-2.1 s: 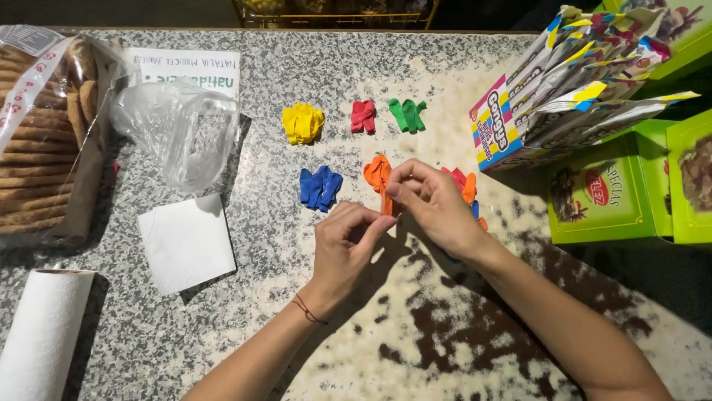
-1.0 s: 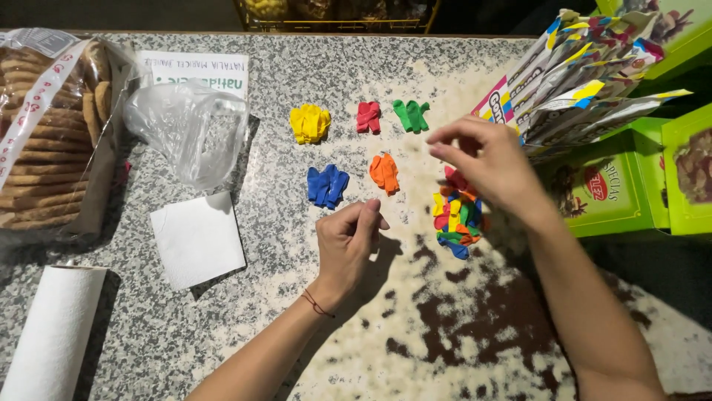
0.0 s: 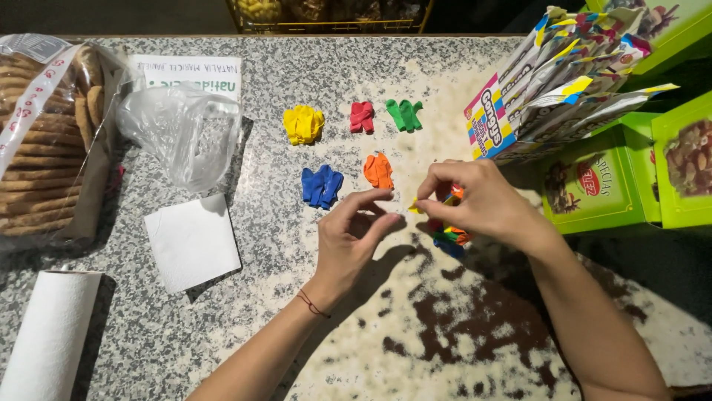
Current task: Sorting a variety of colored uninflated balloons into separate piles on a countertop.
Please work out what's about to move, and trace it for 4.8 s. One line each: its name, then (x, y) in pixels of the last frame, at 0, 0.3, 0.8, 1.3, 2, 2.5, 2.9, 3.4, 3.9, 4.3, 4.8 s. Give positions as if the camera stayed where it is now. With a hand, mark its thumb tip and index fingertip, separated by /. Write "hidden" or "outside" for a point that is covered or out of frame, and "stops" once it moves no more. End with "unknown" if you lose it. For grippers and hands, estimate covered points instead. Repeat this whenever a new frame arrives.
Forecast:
yellow balloon: (415, 207) (402, 207) (395, 196) (394, 199) (409, 188) (397, 200) (390, 203) (371, 196) (385, 202) (382, 206) (384, 200)
left hand: (403, 217)/(393, 194) (402, 217)/(399, 201) (392, 213)/(392, 213) (399, 213)/(387, 207) (405, 224)/(400, 229) (392, 215)/(389, 227) (394, 215)/(392, 226) (370, 203)/(381, 212) (390, 211)/(379, 187) (381, 210)/(381, 202) (374, 204)/(374, 204)
right hand: (422, 210)/(422, 206) (402, 209)/(398, 196) (386, 219)/(385, 186) (384, 207)/(390, 186) (414, 161)/(446, 167) (405, 179)/(430, 167) (387, 194)/(419, 190) (377, 213)/(370, 208) (388, 194)/(382, 193) (377, 219)/(381, 203) (392, 185)/(391, 189)

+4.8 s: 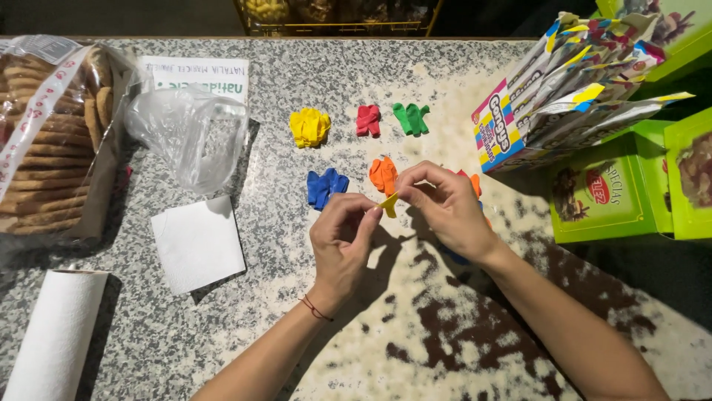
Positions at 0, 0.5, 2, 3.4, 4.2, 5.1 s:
red balloon: hidden hidden hidden (409, 195) (388, 213) (381, 208)
left hand: (379, 208)/(379, 209) (395, 217)/(393, 219) (382, 210)/(389, 220) (405, 223)/(391, 200) (400, 218)/(395, 213) (402, 220)/(395, 217)
right hand: (398, 190)/(396, 194) (390, 196)/(389, 198) (348, 110)/(347, 94) (415, 202)/(409, 197) (396, 206)/(397, 219) (388, 209)/(378, 212)

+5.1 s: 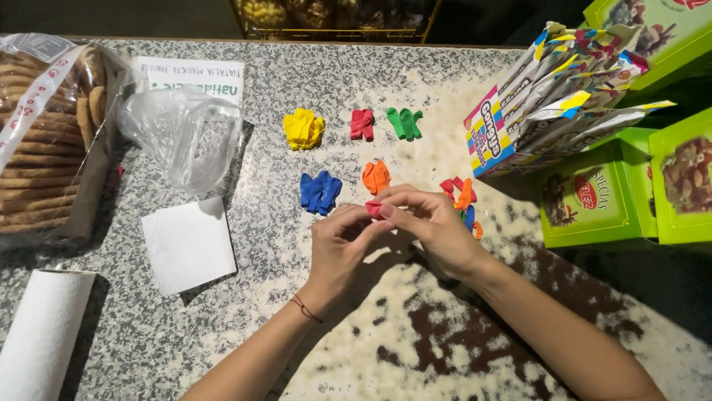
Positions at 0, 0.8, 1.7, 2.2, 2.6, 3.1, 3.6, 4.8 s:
red balloon: (374, 209) (393, 210) (386, 207) (386, 219) (385, 216) (384, 219) (388, 212) (358, 125)
left hand: (394, 222)/(388, 219) (400, 230)/(395, 235) (391, 215)/(386, 220) (397, 221)/(382, 225) (388, 217)/(386, 229) (387, 223)/(385, 238) (371, 213)/(371, 232) (363, 211)/(368, 250)
right hand: (380, 210)/(371, 214) (383, 204)/(391, 196) (381, 212)/(380, 202) (381, 219)/(377, 209) (388, 220)/(384, 217) (381, 213)/(379, 213) (383, 207)/(379, 205) (363, 114)/(368, 104)

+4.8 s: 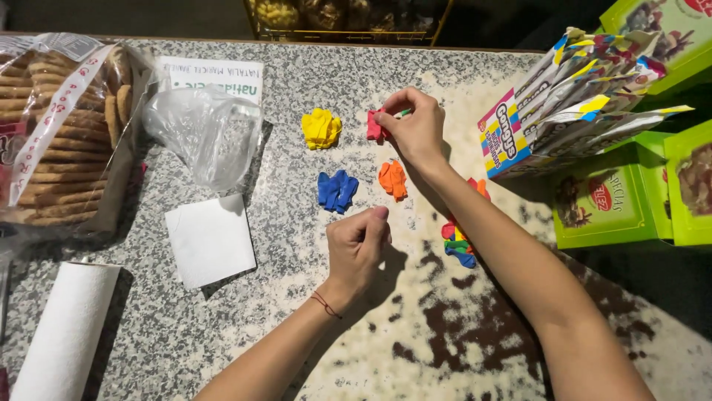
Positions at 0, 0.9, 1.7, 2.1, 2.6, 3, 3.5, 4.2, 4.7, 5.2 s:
red balloon: hidden (460, 186) (413, 216) (400, 210) (404, 206) (405, 209) (409, 213) (404, 207) (401, 210) (402, 213)
left hand: (384, 209)/(387, 247) (381, 207)/(383, 249) (416, 226)/(417, 206) (410, 217)/(410, 217) (409, 212)/(409, 210) (411, 216)/(409, 215) (410, 220)/(409, 220) (404, 213)/(402, 213) (401, 211)/(396, 211) (404, 216)/(403, 213)
right hand: (380, 115)/(386, 105) (462, 189)/(460, 183) (418, 215)/(415, 215) (402, 231)/(400, 214) (401, 222)/(396, 203) (406, 208)/(401, 206) (412, 200)/(405, 207) (404, 209)/(402, 197) (398, 210)/(398, 201) (399, 214)/(398, 207)

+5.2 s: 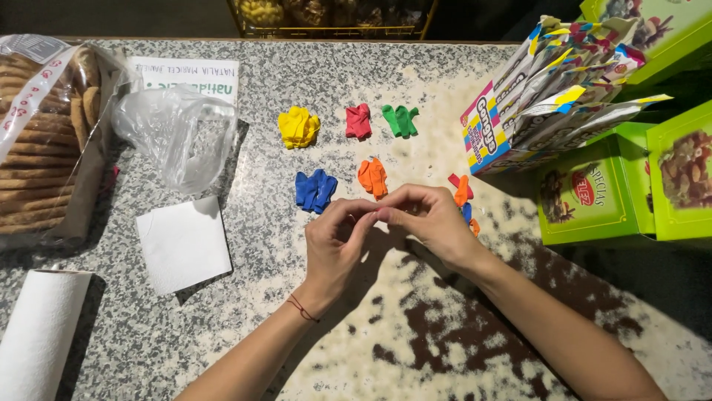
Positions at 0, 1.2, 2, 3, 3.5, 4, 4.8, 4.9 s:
red balloon: (377, 213) (380, 200) (376, 207) (382, 203) (359, 136) (357, 119) hidden hidden
red balloon: (454, 179) (454, 179) (454, 179) (454, 179) (454, 179) (454, 179) (425, 191) (421, 193)
left hand: (379, 216)/(379, 212) (372, 211)/(375, 208) (374, 216)/(375, 218) (383, 212)/(381, 204) (379, 220)/(382, 231) stops
right hand: (372, 214)/(373, 206) (394, 186)/(391, 184) (390, 202)/(386, 208) (388, 193)/(382, 184) (363, 141)/(353, 119) (366, 96)/(360, 84) (447, 181)/(453, 181) (449, 181)/(452, 179)

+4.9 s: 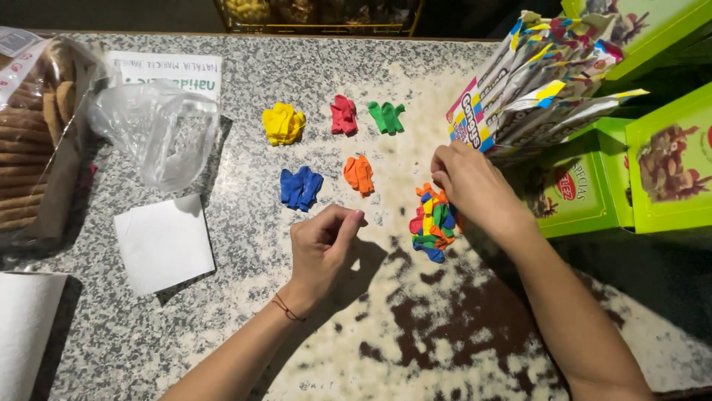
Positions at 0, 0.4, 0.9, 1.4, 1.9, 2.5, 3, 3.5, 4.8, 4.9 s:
red balloon: (407, 189) (391, 196) (370, 207) (385, 197) (359, 203) (365, 205) (355, 206) (359, 204) (340, 112) (340, 112)
left hand: (363, 213)/(366, 225) (383, 221)/(371, 189) (371, 217)/(370, 215) (380, 226)/(375, 227) (367, 212)/(363, 208) (369, 216)/(362, 219) (372, 215)/(363, 218) (356, 209)/(358, 233) (350, 207)/(359, 236) (355, 209)/(359, 233)
right hand: (436, 177)/(439, 175) (395, 194)/(391, 182) (359, 216)/(364, 185) (398, 158)/(429, 171) (360, 217)/(353, 194) (366, 190)/(365, 190) (361, 202)/(357, 200) (360, 192)/(359, 195) (358, 112)/(359, 102) (388, 123)/(391, 110)

